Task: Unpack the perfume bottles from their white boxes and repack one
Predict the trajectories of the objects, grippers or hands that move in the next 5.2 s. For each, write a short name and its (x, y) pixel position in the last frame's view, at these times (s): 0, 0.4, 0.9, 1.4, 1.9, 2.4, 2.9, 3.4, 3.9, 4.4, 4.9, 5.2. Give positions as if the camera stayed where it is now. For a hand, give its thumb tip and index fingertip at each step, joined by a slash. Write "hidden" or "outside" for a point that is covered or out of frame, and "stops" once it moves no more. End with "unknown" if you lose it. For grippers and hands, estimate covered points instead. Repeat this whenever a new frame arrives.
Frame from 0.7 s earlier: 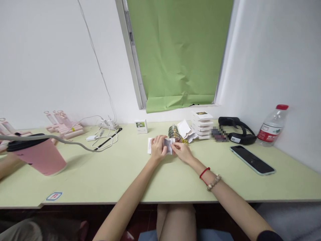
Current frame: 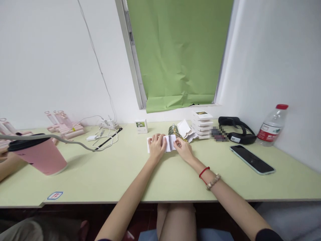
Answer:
white cardboard insert: (171, 143) (171, 140) (172, 139) (174, 138) (180, 131) (184, 129) (189, 119) (189, 122) (182, 129) stops
left hand: (165, 139)/(166, 136) (162, 138)/(162, 136) (159, 137)/(160, 138) (155, 137)/(157, 139) (147, 137)/(150, 142) (148, 138)/(151, 144) stops
right hand: (175, 142)/(174, 143) (180, 138)/(178, 138) (185, 135)/(183, 134) (185, 134)/(183, 134) (194, 131)/(192, 130) (200, 129)/(199, 126) (203, 125)/(203, 122) (195, 130)/(191, 126) (189, 134)/(186, 130) (187, 134)/(192, 130) (185, 138)/(187, 132) (188, 135)/(191, 133)

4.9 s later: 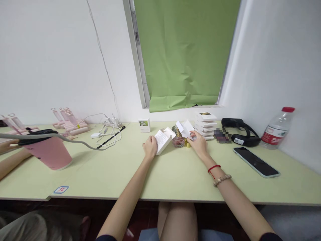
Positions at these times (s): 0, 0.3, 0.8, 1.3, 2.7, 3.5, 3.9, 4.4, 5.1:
white perfume box with red picture: (162, 141) (162, 141) (162, 141) (165, 142) (174, 123) (192, 94) (206, 105) (204, 109) (203, 109)
left hand: (153, 137)/(156, 143) (153, 137)/(155, 142) (153, 137)/(156, 142) (158, 137)/(159, 139) (161, 140)/(163, 142) (174, 147)/(175, 150) (176, 150)/(176, 153) (178, 154)/(178, 157) (179, 157)/(179, 160)
right hand: (188, 138)/(190, 132) (191, 135)/(194, 133) (193, 135)/(195, 131) (191, 133)/(192, 130) (181, 131)/(185, 119) (195, 104)/(195, 99) (211, 107)/(212, 103) (212, 113)/(205, 110) (206, 113)/(203, 110)

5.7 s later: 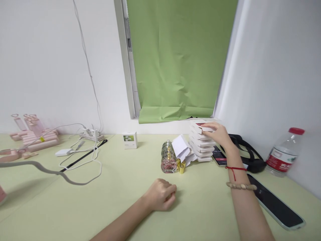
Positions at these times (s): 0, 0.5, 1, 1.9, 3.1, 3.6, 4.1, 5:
white perfume box with green picture: (130, 141) (130, 141) (130, 141) (130, 141) (145, 155) (149, 156) (148, 162) (152, 166)
left hand: (171, 193)/(170, 199) (170, 190)/(170, 196) (139, 157)/(138, 154) (137, 147)/(125, 147) (150, 163)/(138, 148) (153, 164)/(141, 151) (152, 167)/(143, 155) (154, 170)/(150, 164)
right hand: (203, 131)/(201, 127) (201, 135)/(202, 127) (205, 127)/(208, 119) (216, 114)/(214, 110) (177, 136)/(174, 139) (156, 156)/(155, 149) (156, 161)/(150, 155) (156, 171)/(154, 161)

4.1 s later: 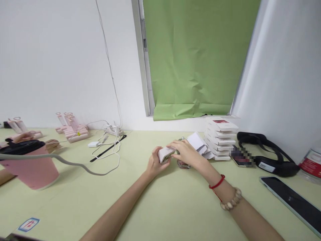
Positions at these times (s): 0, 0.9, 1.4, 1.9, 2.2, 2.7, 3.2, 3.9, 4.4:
white perfume box with green picture: (166, 155) (169, 159) (169, 159) (167, 158) (166, 159) (169, 161) (168, 160) (174, 167) (172, 164)
left hand: (169, 159)/(161, 148) (171, 163)/(167, 157) (171, 163)/(167, 157) (170, 161)/(165, 155) (169, 162)/(166, 156) (171, 163)/(166, 156) (169, 161)/(165, 156) (178, 173)/(177, 156) (174, 169)/(176, 156)
right hand: (173, 154)/(167, 148) (173, 164)/(171, 154) (173, 165)/(171, 155) (174, 156)/(176, 158) (168, 156)/(178, 157) (175, 156)/(171, 155) (169, 153)/(177, 159) (177, 163)/(180, 165) (180, 160)/(185, 162)

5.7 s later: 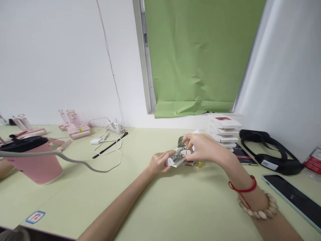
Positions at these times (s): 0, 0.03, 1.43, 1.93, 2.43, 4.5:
white perfume box with green picture: (173, 159) (173, 159) (161, 143) stops
clear glass perfume bottle: (181, 155) (181, 155) (216, 169) hidden hidden (217, 164)
left hand: (171, 163)/(176, 152) (171, 162)/(176, 151) (167, 149)/(162, 139) (182, 166)/(192, 158) (183, 169)/(192, 159) (183, 163)/(179, 159)
right hand: (188, 156)/(191, 158) (188, 156)/(191, 157) (217, 167)/(214, 160) unknown

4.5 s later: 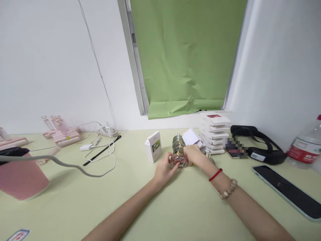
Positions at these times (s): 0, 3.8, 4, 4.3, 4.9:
clear glass perfume bottle: (211, 161) (181, 175) (179, 173) stops
left hand: (178, 163)/(174, 159) (185, 178)/(182, 168) (181, 170)/(179, 164) (179, 170)/(177, 169) (182, 172)/(177, 175)

